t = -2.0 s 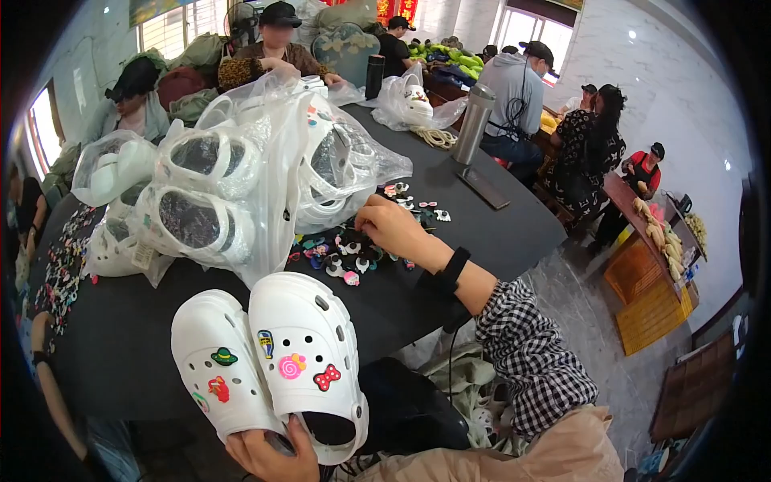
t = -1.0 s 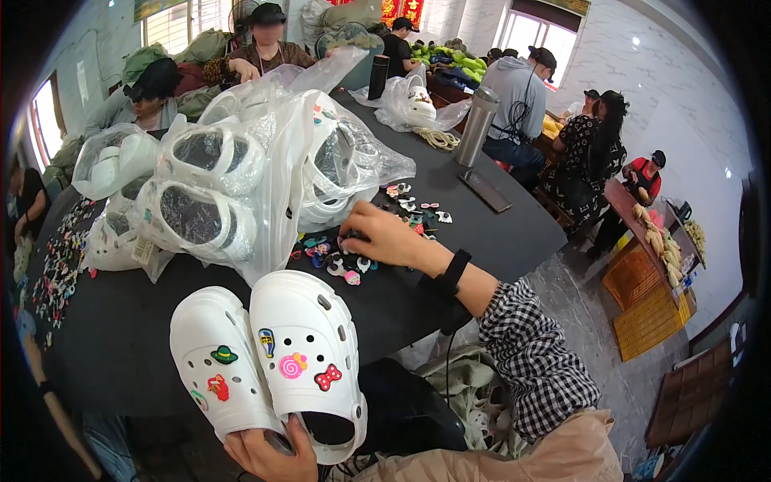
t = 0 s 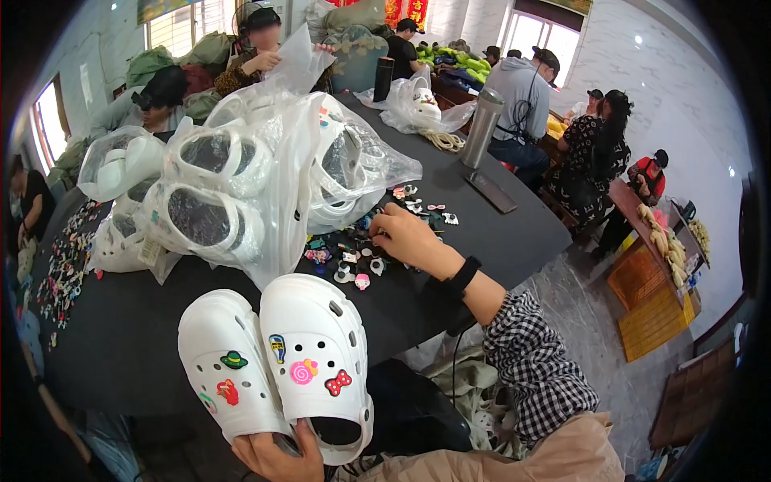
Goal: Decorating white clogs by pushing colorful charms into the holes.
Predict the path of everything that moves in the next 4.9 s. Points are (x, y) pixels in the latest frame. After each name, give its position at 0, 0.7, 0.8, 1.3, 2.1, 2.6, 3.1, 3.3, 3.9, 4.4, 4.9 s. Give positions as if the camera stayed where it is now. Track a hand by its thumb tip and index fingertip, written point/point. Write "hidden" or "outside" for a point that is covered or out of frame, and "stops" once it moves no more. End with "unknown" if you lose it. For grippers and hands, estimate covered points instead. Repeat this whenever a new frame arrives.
pair of white clogs with hat, lollipop and bow charms: (276, 364) (268, 361) (269, 360) (263, 361) (259, 360) (261, 359) (262, 361) (259, 363) (274, 364) (281, 366) (284, 366)
blue dinosaur charm: hidden hidden hidden hidden (377, 265) (383, 229) (387, 214) (380, 217) (362, 269) (334, 327) (334, 329)
small pink and blue charm: hidden hidden hidden hidden hidden hidden hidden hidden (374, 262) (351, 319) (351, 320)
left hand: (298, 413)/(273, 430) (290, 417)/(257, 419) (289, 419)/(254, 416) (277, 425)/(239, 423) (268, 430)/(227, 425) (271, 429)/(228, 423) (272, 431)/(232, 428) (276, 431)/(237, 426) (306, 414)/(269, 412) (311, 408)/(279, 403) (316, 404)/(289, 407)
right hand: (379, 240)/(377, 235) (401, 220)/(398, 220) (397, 219)/(388, 221) (382, 255)/(378, 246) (378, 254)/(370, 236) (387, 238)/(384, 229) (391, 222)/(383, 216) (387, 223)/(374, 222) (368, 288)/(349, 265) (343, 341)/(323, 323) (344, 339)/(339, 315)

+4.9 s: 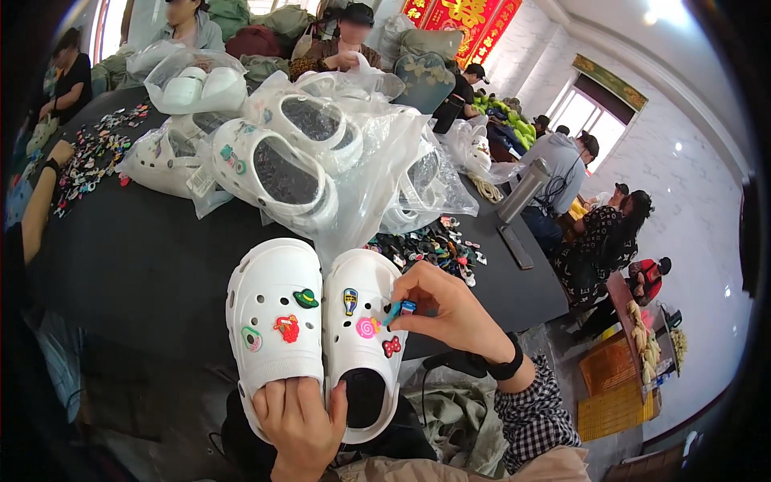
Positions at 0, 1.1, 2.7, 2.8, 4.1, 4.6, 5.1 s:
pair of white clogs with hat, lollipop and bow charms: (319, 337) (319, 340) (325, 341) (325, 342) (330, 351) (331, 350) (325, 338)
blue dinosaur charm: (394, 311) (386, 321) (376, 317) (377, 317) hidden hidden (364, 323)
small pink and blue charm: (408, 307) hidden hidden hidden (275, 316) (279, 317) (453, 238)
left hand: (339, 385)/(312, 381) (339, 388)/(308, 379) (341, 381)/(319, 371) (342, 382)/(320, 372) (346, 389)/(327, 376) (344, 389)/(321, 380) (325, 386)/(305, 387)
right hand: (394, 325)/(399, 300) (389, 317)/(390, 309) (374, 313)/(383, 275) (375, 314)/(383, 275) (282, 310)/(276, 305) (288, 313)/(288, 304) (455, 241)/(453, 238)

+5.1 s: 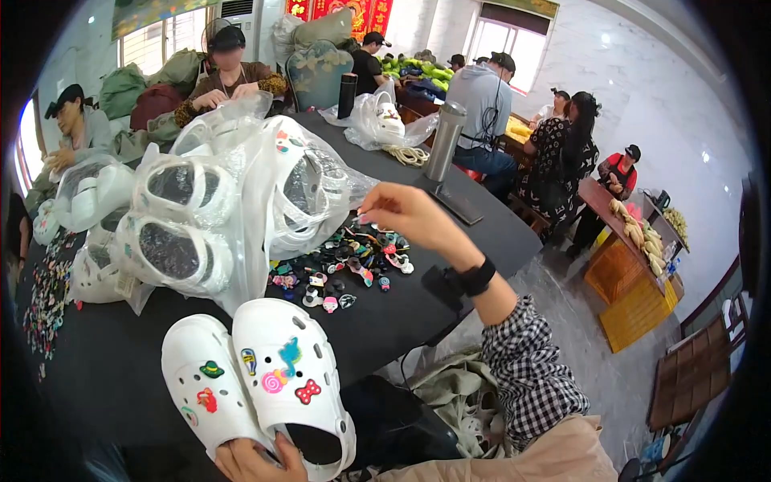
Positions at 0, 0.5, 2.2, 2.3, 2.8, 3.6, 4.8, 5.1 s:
blue dinosaur charm: (289, 354) (281, 375) (302, 377) (304, 370) (307, 342) hidden (303, 346) (304, 349)
blue dinosaur charm: hidden hidden (391, 201) (398, 192) (289, 272) (196, 377) (223, 358) (221, 362)
left hand: (276, 434)/(255, 441) (274, 449)/(243, 445) (277, 452)/(232, 431) (281, 448)/(240, 434) (288, 426)/(263, 425) (300, 418)/(276, 412) stops
right hand: (365, 220)/(363, 216) (382, 222)/(377, 218) (400, 197)/(390, 193) (403, 193)/(396, 187) (289, 267)/(269, 255) (189, 369)/(187, 370) (213, 368)/(189, 341) (211, 365)/(187, 337)

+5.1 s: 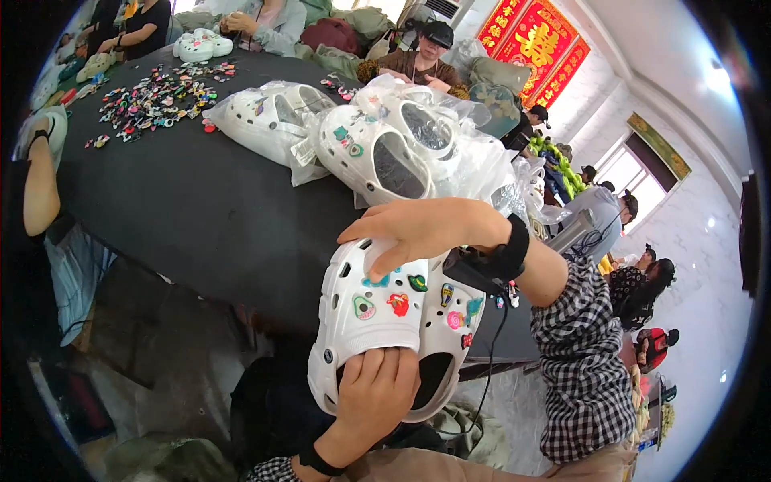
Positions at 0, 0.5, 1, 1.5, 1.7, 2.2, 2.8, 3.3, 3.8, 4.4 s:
pair of white clogs with hat, lollipop and bow charms: (407, 325) (396, 320) (384, 319) (381, 315) stops
blue dinosaur charm: (473, 308) (464, 309) (458, 304) (446, 296) (444, 298) (446, 305) (450, 304) stops
blue dinosaur charm: (378, 280) (363, 273) (350, 266) stops
left hand: (410, 368)/(404, 348) (403, 367)/(394, 353) (383, 364)/(372, 351) (382, 362)/(371, 344) (383, 360)/(371, 346) (383, 362)/(369, 344) (384, 361)/(369, 345) (382, 362)/(368, 347) (380, 363)/(372, 356) (384, 365)/(370, 349)
right hand: (374, 276)/(348, 238) (493, 268)/(485, 244) (461, 317)/(471, 309) (446, 313)/(464, 296) (452, 311)/(460, 289) (458, 308)/(445, 295) (457, 317)/(455, 300) (466, 322)/(465, 302) (464, 322)/(456, 316) (467, 322)/(457, 319)

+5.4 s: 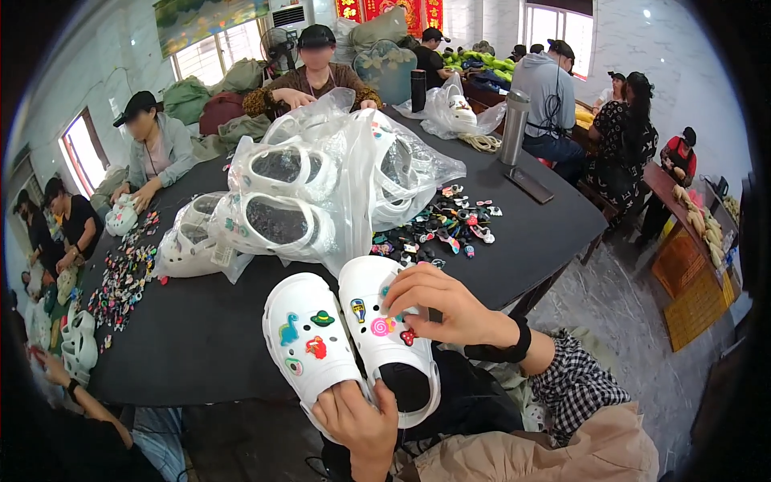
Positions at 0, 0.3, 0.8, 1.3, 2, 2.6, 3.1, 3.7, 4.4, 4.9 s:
pair of white clogs with hat, lollipop and bow charms: (352, 342) (350, 343) (354, 343) (293, 359) (162, 342) (156, 348) stops
blue dinosaur charm: (387, 294) (394, 307) (398, 303) (324, 324) (162, 300) stops
blue dinosaur charm: (288, 331) (287, 331) (292, 326) (225, 339) hidden hidden hidden hidden hidden hidden
pair of white clogs with green and purple charms: (277, 196) (277, 196) (277, 196) (277, 196) (277, 196) (277, 196) (272, 219) (280, 321) (286, 318) (319, 343)
clear plastic bag: (301, 199) (301, 199) (301, 199) (301, 199) (301, 199) (301, 199) (290, 262) (290, 348) (304, 346) (321, 348)
left hand: (376, 384)/(349, 378) (375, 384)/(347, 376) (381, 378)/(357, 381) (296, 400)/(280, 398) (146, 345)/(132, 344) (278, 333)/(263, 315) (234, 341)/(233, 332) (293, 481)/(282, 468) (336, 396)/(299, 377) (323, 416)/(301, 407)
right hand: (406, 323)/(391, 312) (424, 345)/(419, 310) (429, 362)/(431, 315) (418, 344)/(409, 322) (405, 323)/(400, 315) (402, 305)/(388, 267) (258, 274)/(252, 282) (397, 450)/(358, 454) (402, 359)/(384, 332) (352, 296)/(348, 243)

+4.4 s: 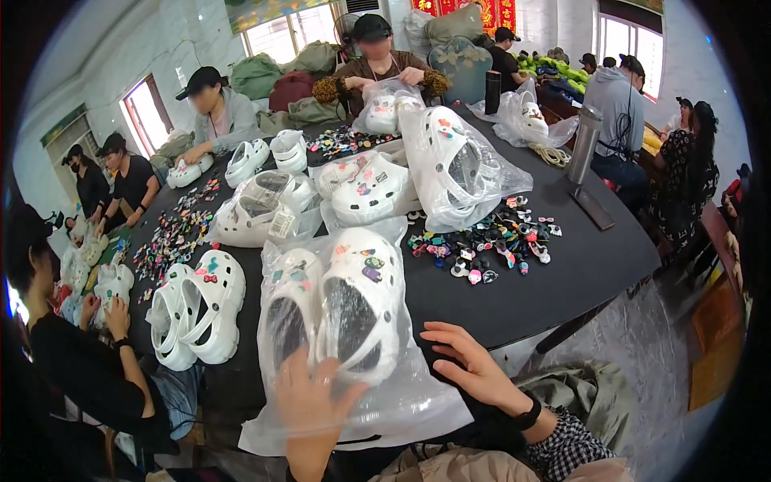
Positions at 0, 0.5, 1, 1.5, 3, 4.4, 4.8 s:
pair of white clogs with green and purple charms: (331, 307) (358, 336) (351, 345) (348, 366) (318, 302) stops
clear plastic bag: (343, 337) (360, 343) (358, 339) (389, 306) (523, 276) (478, 335) (400, 413)
left hand: (363, 389)/(332, 364) (345, 405)/(327, 392) (345, 404)/(309, 390) (344, 422)/(317, 400) (526, 399)/(568, 366) (504, 409)/(500, 365) (415, 415)/(409, 351)
right hand: (436, 365)/(425, 335) (402, 295)/(407, 241) (346, 281)/(348, 270) (386, 224)/(380, 229) (576, 343)/(566, 300) (526, 373)/(509, 360) (460, 433)/(417, 387)

